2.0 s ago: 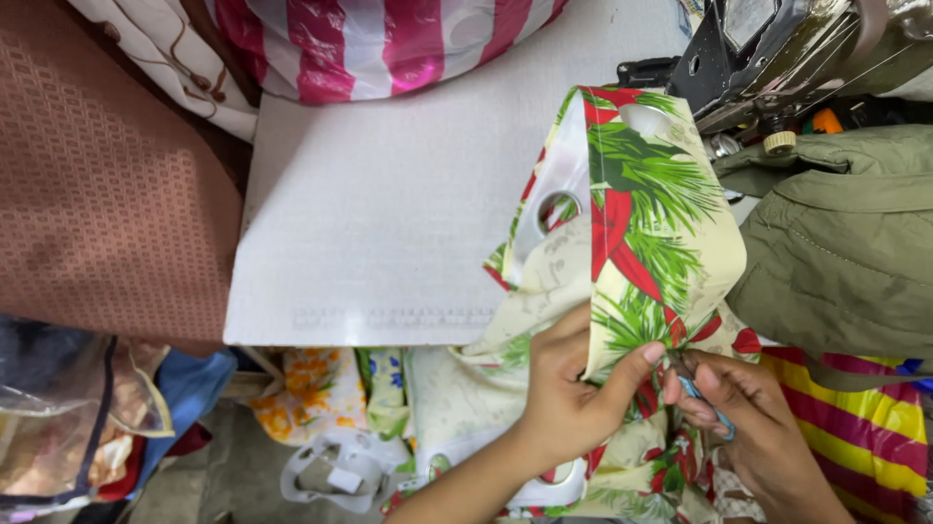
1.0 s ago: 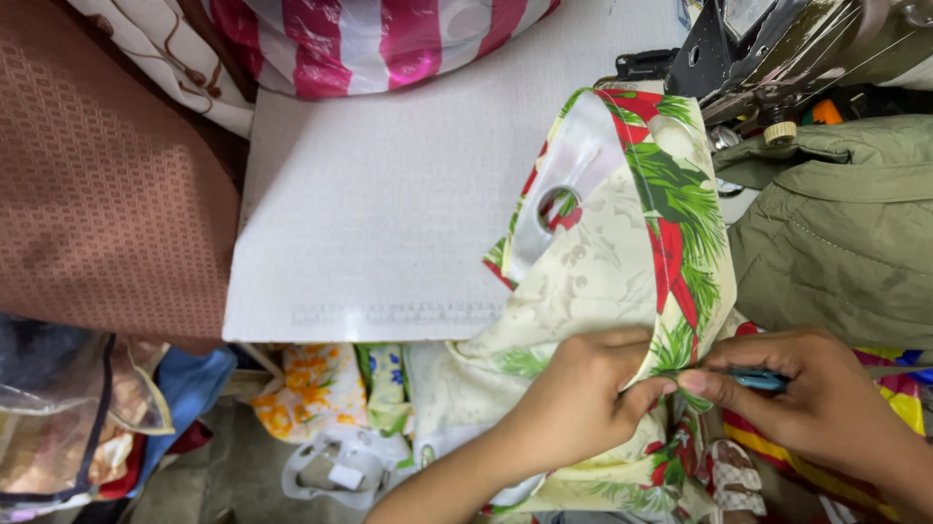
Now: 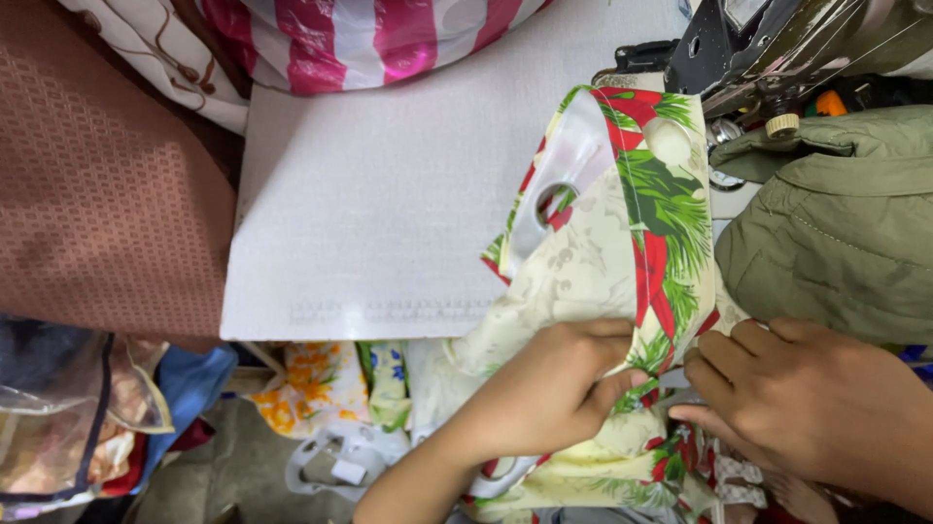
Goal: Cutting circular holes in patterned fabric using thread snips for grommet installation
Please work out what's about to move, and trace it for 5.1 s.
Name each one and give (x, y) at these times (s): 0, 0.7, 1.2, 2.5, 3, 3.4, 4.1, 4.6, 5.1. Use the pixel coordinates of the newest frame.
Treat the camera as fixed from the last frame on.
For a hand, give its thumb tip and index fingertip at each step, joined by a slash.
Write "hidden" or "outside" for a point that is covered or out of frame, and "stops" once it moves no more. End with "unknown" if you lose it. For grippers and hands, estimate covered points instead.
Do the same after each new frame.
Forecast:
blue-handled thread snips: (685, 381) (696, 393) (711, 392) (725, 390) (723, 392) (733, 396) (730, 404) (721, 402) (831, 363)
left hand: (648, 374)/(616, 385) (642, 354)/(644, 372) (629, 340)/(621, 366) (614, 331)/(631, 341) (626, 340)/(643, 344) (639, 355)/(648, 369) (641, 367)/(654, 364) (644, 377)/(658, 368) (634, 345)/(665, 330)
right hand: (670, 420)/(727, 388) (666, 420)/(717, 391) (679, 416)/(727, 393) (693, 416)/(707, 374) (688, 409)/(720, 391) (701, 403)/(720, 404) (698, 408)/(727, 408) (690, 397)/(721, 405) outside/(824, 326)

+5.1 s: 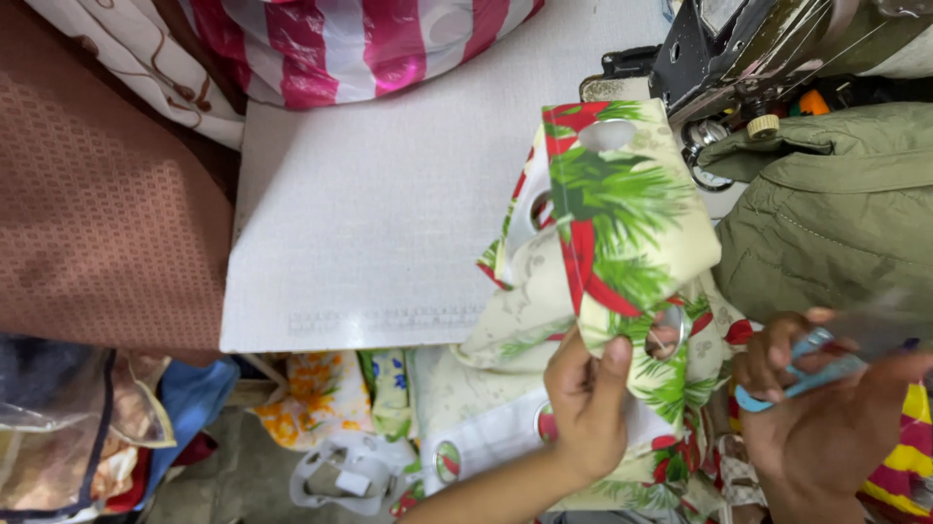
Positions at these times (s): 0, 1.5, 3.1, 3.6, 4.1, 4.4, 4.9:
cream Christmas-print curtain fabric: (609, 294) (596, 283) (616, 253) (590, 292) (593, 263) (600, 266) (590, 266)
blue-handled thread snips: (816, 354) (676, 248) (836, 19) (615, 93) (698, 351) (604, 374) (666, 338)
left hand: (622, 342)/(653, 326) (580, 355)/(595, 334) unknown
right hand: (917, 357)/(809, 318) (630, 275)/(626, 236) outside (578, 72)/(585, 75) (699, 318)/(672, 310) (604, 369)/(567, 363) (652, 341)/(647, 293)

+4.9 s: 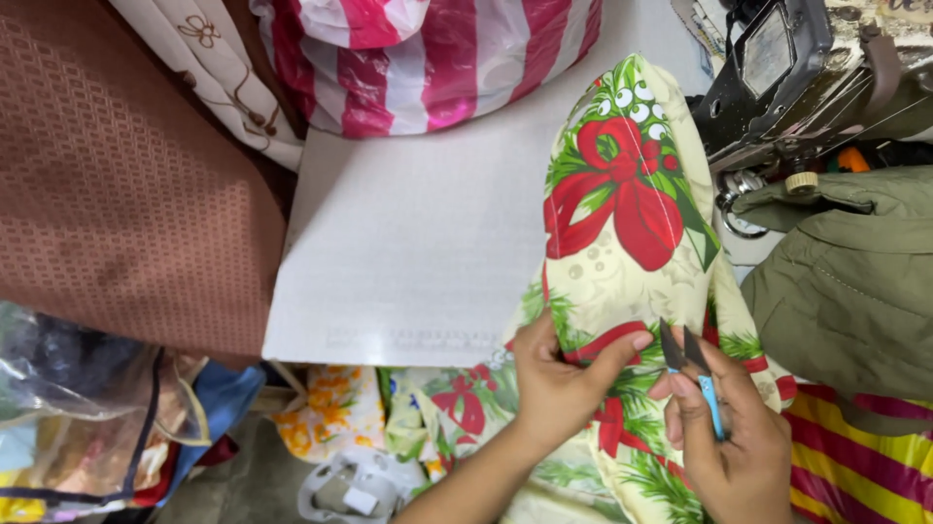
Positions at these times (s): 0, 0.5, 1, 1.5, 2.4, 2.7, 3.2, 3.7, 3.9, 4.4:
cream Christmas-print curtain fabric: (627, 303) (624, 303) (631, 305) (636, 310) (650, 315) (653, 318) (657, 322) (657, 320) (650, 317) (642, 313)
blue-handled thread snips: (698, 378) (698, 376) (693, 380) (702, 385) (757, 365) (771, 364) (769, 366) (726, 388) stops
left hand: (641, 333)/(613, 334) (642, 324)/(614, 357) (649, 331)/(624, 370) (663, 339)/(647, 352) (694, 370)/(655, 386) (695, 378)/(686, 372) (702, 385)/(668, 393) (697, 388)/(670, 389) (679, 374)/(650, 391) (643, 352)/(609, 376)
right hand: (684, 381)/(680, 333) (688, 380)/(679, 329) (715, 350)/(663, 384) (713, 355)/(675, 388) (725, 359)/(741, 405) (721, 372)/(726, 387) (713, 376)/(753, 379) (714, 410)/(787, 391) (713, 412)/(781, 385) (694, 401)/(757, 388)

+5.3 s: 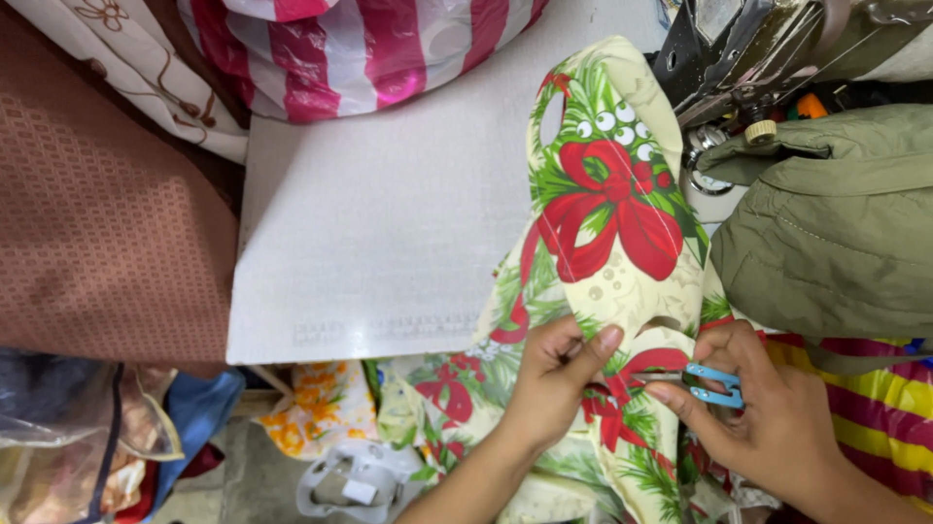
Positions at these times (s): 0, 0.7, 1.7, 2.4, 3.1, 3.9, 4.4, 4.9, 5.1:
cream Christmas-print curtain fabric: (612, 294) (612, 306) (606, 308) (614, 297) (619, 293) (621, 292) (615, 306) (586, 292) (598, 292)
blue-handled thread snips: (691, 381) (709, 385) (713, 378) (776, 350) (726, 358) (690, 368) (582, 179) (809, 429) (685, 484)
left hand: (617, 334)/(592, 368) (630, 347)/(631, 372) (624, 355)/(634, 377) (650, 342)/(654, 321) (669, 349)/(650, 297) (584, 324)/(628, 341) (639, 417)/(642, 416) (550, 315)/(558, 328) (488, 266)/(536, 226)
right hand: (656, 393)/(704, 360) (674, 377)/(723, 380) (711, 361)/(712, 376) (711, 341)/(727, 339) (698, 374)/(736, 337) (712, 366)/(671, 355) (596, 194)/(579, 180) (723, 412)/(767, 407) (610, 476)/(681, 481)

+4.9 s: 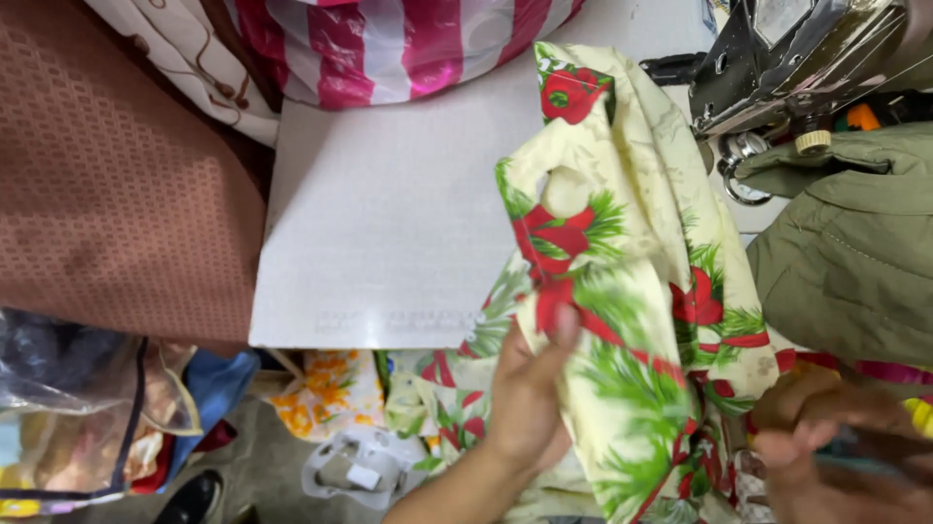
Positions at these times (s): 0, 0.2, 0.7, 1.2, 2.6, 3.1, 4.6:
blue-handled thread snips: (848, 457) (705, 500) (604, 418) (644, 472) (687, 392) (689, 394) (745, 383)
left hand: (580, 319)/(588, 333) (523, 267)/(575, 229) (489, 188)/(536, 167) (600, 285)/(589, 287) (659, 355)/(664, 373) (657, 349)/(645, 374) (667, 389)/(666, 384)
right hand: (755, 431)/(803, 431) (628, 486)/(701, 497) (643, 409)/(631, 397) (603, 486)/(609, 461) (685, 354)/(664, 398) (692, 354)/(661, 397) (694, 395)/(734, 413)

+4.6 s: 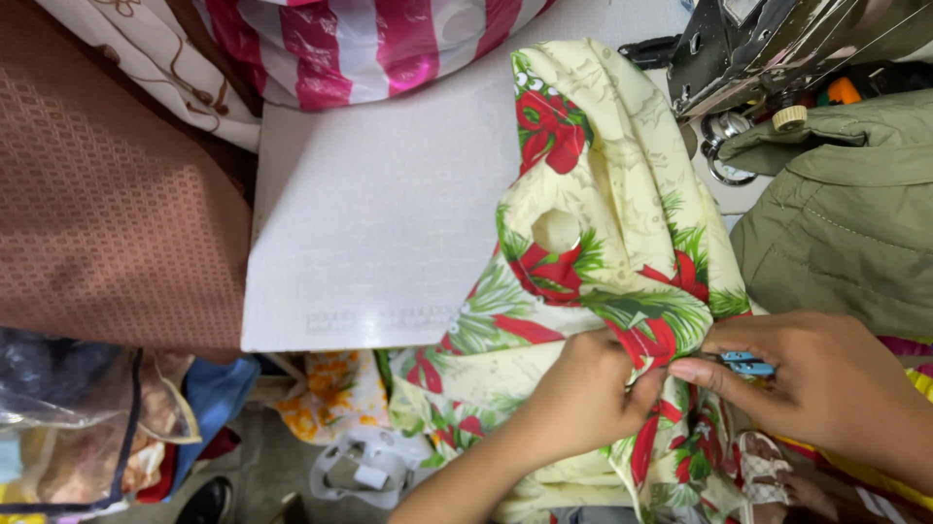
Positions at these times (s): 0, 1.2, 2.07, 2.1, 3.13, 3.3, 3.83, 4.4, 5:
blue-handled thread snips: (733, 362) (685, 367) (710, 382) (710, 383) (722, 392) (726, 395) (719, 406) (732, 431) (729, 428)
left hand: (656, 372)/(654, 367) (653, 356)/(603, 380) (628, 346)/(647, 340) (627, 347)/(645, 343) (634, 368)/(659, 359) (637, 376)/(639, 412) (655, 379)/(677, 340) (669, 385)/(679, 355) (671, 384)/(669, 369)
right hand: (683, 377)/(724, 392) (668, 390)/(745, 377) (664, 400)/(729, 385) (665, 400)/(730, 387) (688, 412)/(746, 370) (695, 407)/(745, 376) (690, 406)/(737, 397) (696, 415)/(739, 429) (709, 426)/(739, 428)

